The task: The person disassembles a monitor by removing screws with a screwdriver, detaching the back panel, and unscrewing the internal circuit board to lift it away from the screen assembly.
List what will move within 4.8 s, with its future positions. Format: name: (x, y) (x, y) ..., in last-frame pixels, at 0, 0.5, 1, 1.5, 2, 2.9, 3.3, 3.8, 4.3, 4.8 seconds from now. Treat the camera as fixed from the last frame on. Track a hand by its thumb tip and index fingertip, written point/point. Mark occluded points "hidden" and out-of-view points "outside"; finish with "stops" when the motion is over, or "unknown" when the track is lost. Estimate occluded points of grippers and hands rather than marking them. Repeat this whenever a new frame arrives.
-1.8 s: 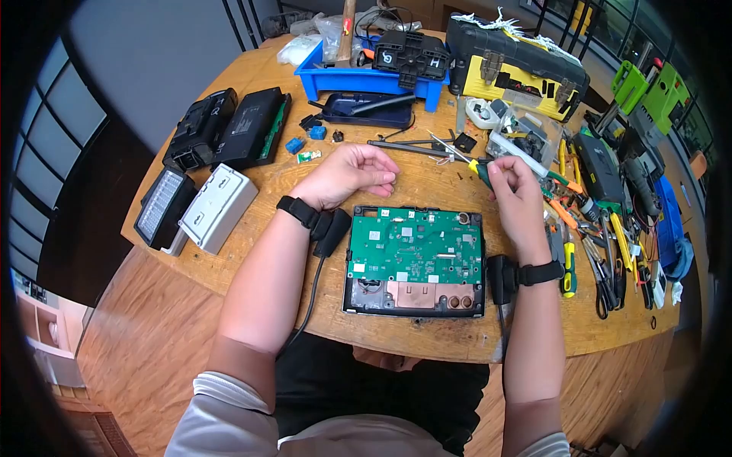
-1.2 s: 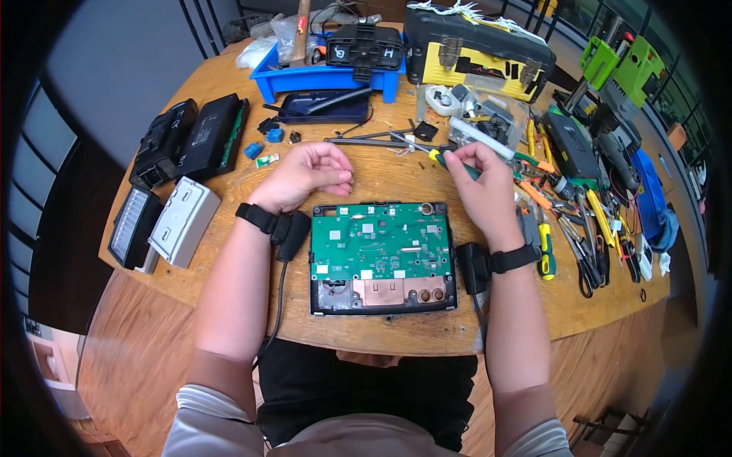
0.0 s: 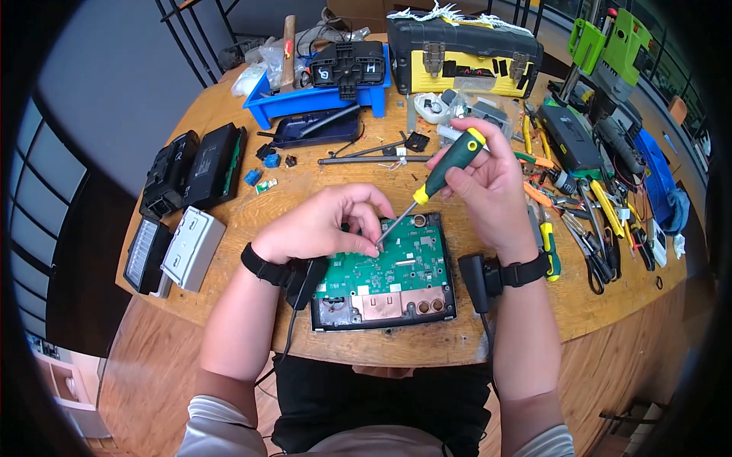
green and yellow screwdriver: (435, 183) (438, 181) (443, 178) (445, 208) (434, 221) (439, 217) (442, 263) (442, 234) (404, 233) (410, 236)
left hand: (375, 257)/(390, 222) (376, 253)/(389, 219) (379, 254)/(393, 220) (399, 274)/(410, 254) (407, 274)/(427, 256) (422, 273)/(420, 260) (417, 279)/(411, 265) (348, 226)/(346, 218) (345, 239)/(349, 227) (344, 237)/(349, 223)
right hand: (444, 173)/(452, 122) (449, 170)/(457, 120) (453, 168)/(461, 121) (437, 209)/(445, 135) (421, 241)/(412, 167) (412, 251)/(422, 181) (447, 289)/(416, 234) (399, 258)/(410, 228) (453, 199)/(417, 176) (449, 211)/(456, 175)

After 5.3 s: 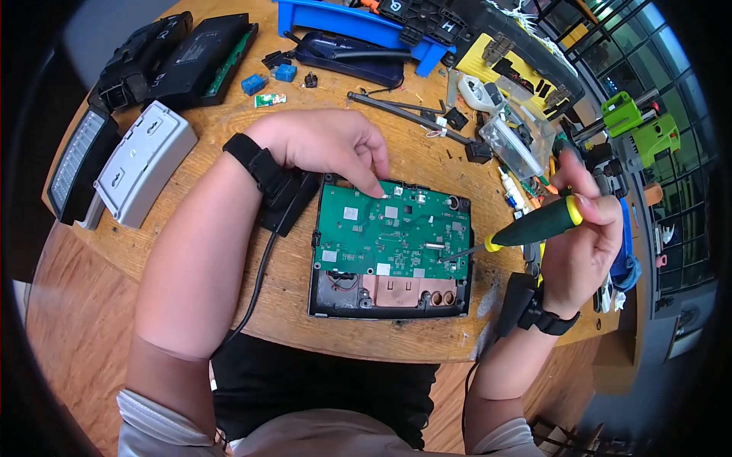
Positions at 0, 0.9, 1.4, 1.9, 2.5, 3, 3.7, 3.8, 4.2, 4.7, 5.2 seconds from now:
green and yellow screwdriver: (515, 234) (512, 240) (515, 236) (520, 248) (519, 242) (515, 247) (520, 256) (520, 254) (517, 253) (520, 252) (523, 245)
right hand: (582, 236)/(591, 205) (579, 241)/(581, 217) (562, 227)/(572, 208) (553, 258)/(592, 234) (566, 252)/(592, 227) (572, 265)/(586, 235) (529, 261)/(575, 249) (541, 273)/(579, 251) (533, 269)/(579, 244) (560, 249)/(583, 248) (532, 239)/(584, 239)

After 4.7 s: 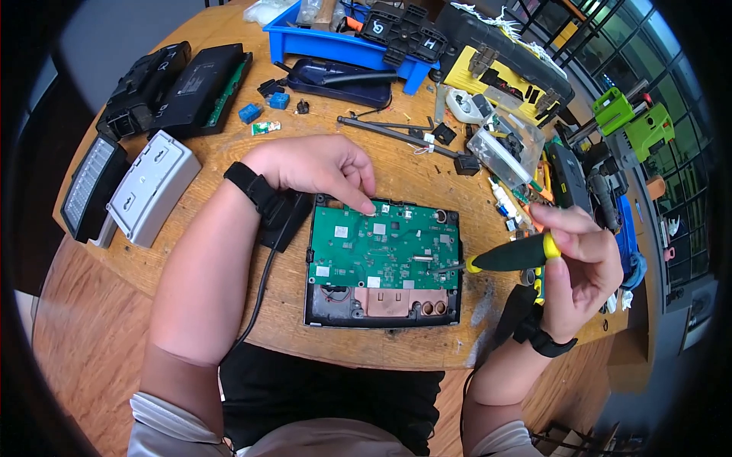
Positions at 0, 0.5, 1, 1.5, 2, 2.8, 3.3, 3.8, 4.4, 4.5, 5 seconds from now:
green and yellow screwdriver: (494, 259) (498, 252) (548, 222) (451, 263) (441, 264) (437, 270) (433, 273) (440, 267) (438, 269) (439, 268) (445, 268)
right hand: (533, 254)/(560, 251) (506, 246)/(562, 242) (608, 218)/(605, 178) (449, 273)/(437, 257) (441, 271)/(434, 258) (447, 271)/(437, 253) (447, 270)/(435, 255) (448, 273)/(439, 251) stops

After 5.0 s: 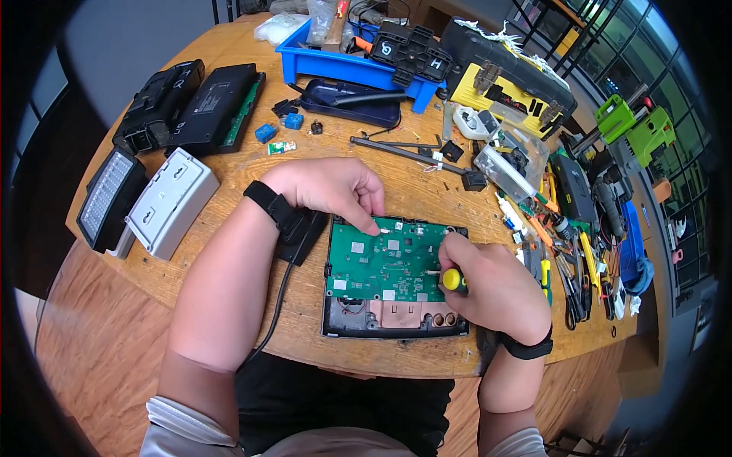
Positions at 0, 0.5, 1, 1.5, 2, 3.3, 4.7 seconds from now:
green and yellow screwdriver: (454, 280) (456, 280) (456, 284) (456, 285) (457, 282) (439, 289) (464, 279)
right hand: (454, 289)/(449, 263) (456, 290)/(451, 263) (458, 290)/(451, 266) (458, 292)/(453, 270) (459, 289)/(452, 268) (454, 287)/(445, 268) (459, 289)/(451, 278)

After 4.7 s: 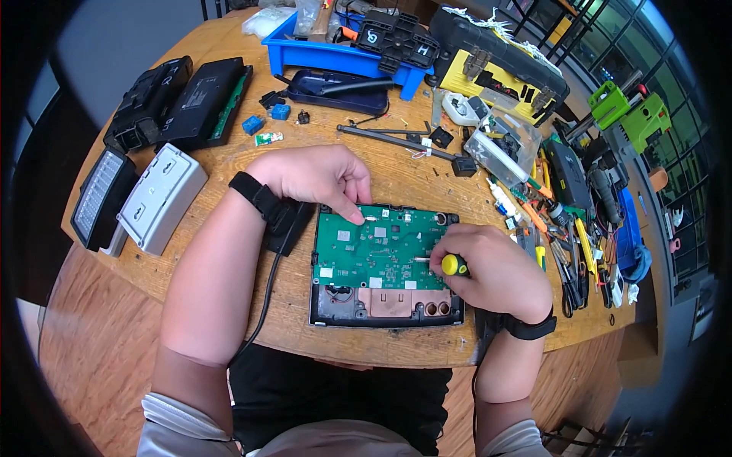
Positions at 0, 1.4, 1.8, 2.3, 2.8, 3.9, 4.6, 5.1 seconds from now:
green and yellow screwdriver: (454, 265) (444, 266) (440, 267) (448, 264) (497, 218) (461, 234) stops
right hand: (450, 276)/(441, 264) (451, 274)/(444, 262) (450, 276)/(440, 260) (451, 273)/(442, 258) (464, 231)/(471, 209) (448, 281)/(439, 210) (439, 270)/(434, 211) (442, 274)/(433, 211)

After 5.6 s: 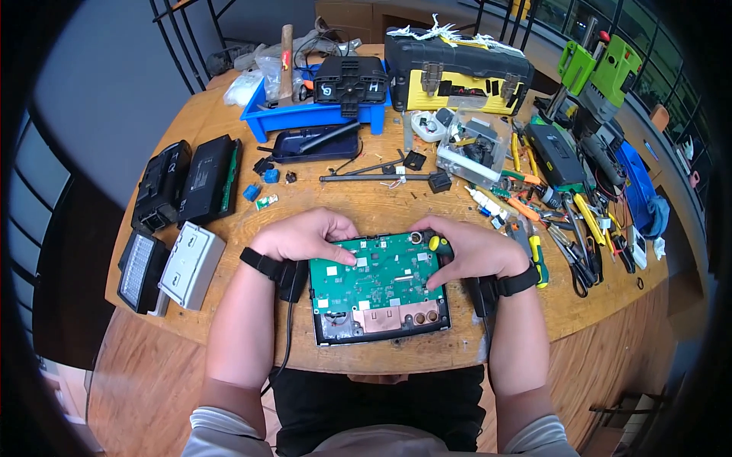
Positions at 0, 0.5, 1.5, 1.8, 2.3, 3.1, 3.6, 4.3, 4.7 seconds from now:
green and yellow screwdriver: (439, 244) (440, 241) (446, 228) (464, 221) (469, 274) (477, 284) (449, 236) (437, 224) (453, 218)
black monitor housing with green circuit board: (377, 287) (378, 289) (385, 273) (385, 258) (337, 224) (342, 235) (342, 255) (343, 312) (339, 332)
left hand: (353, 266)/(358, 251) (356, 264)/(357, 253) (365, 282)/(353, 241) (348, 286)/(329, 256) (281, 281)/(279, 288) (271, 293)/(273, 306) (321, 256)/(293, 236) (322, 307)/(320, 294) (312, 313)/(316, 310)
right hand: (429, 288)/(414, 232) (426, 283)/(414, 230) (429, 273)/(423, 208) (429, 265)/(432, 207) (447, 236)/(456, 228) (456, 239)/(463, 237) (419, 225)/(434, 207) (430, 230)/(443, 217) (439, 223)/(459, 210)

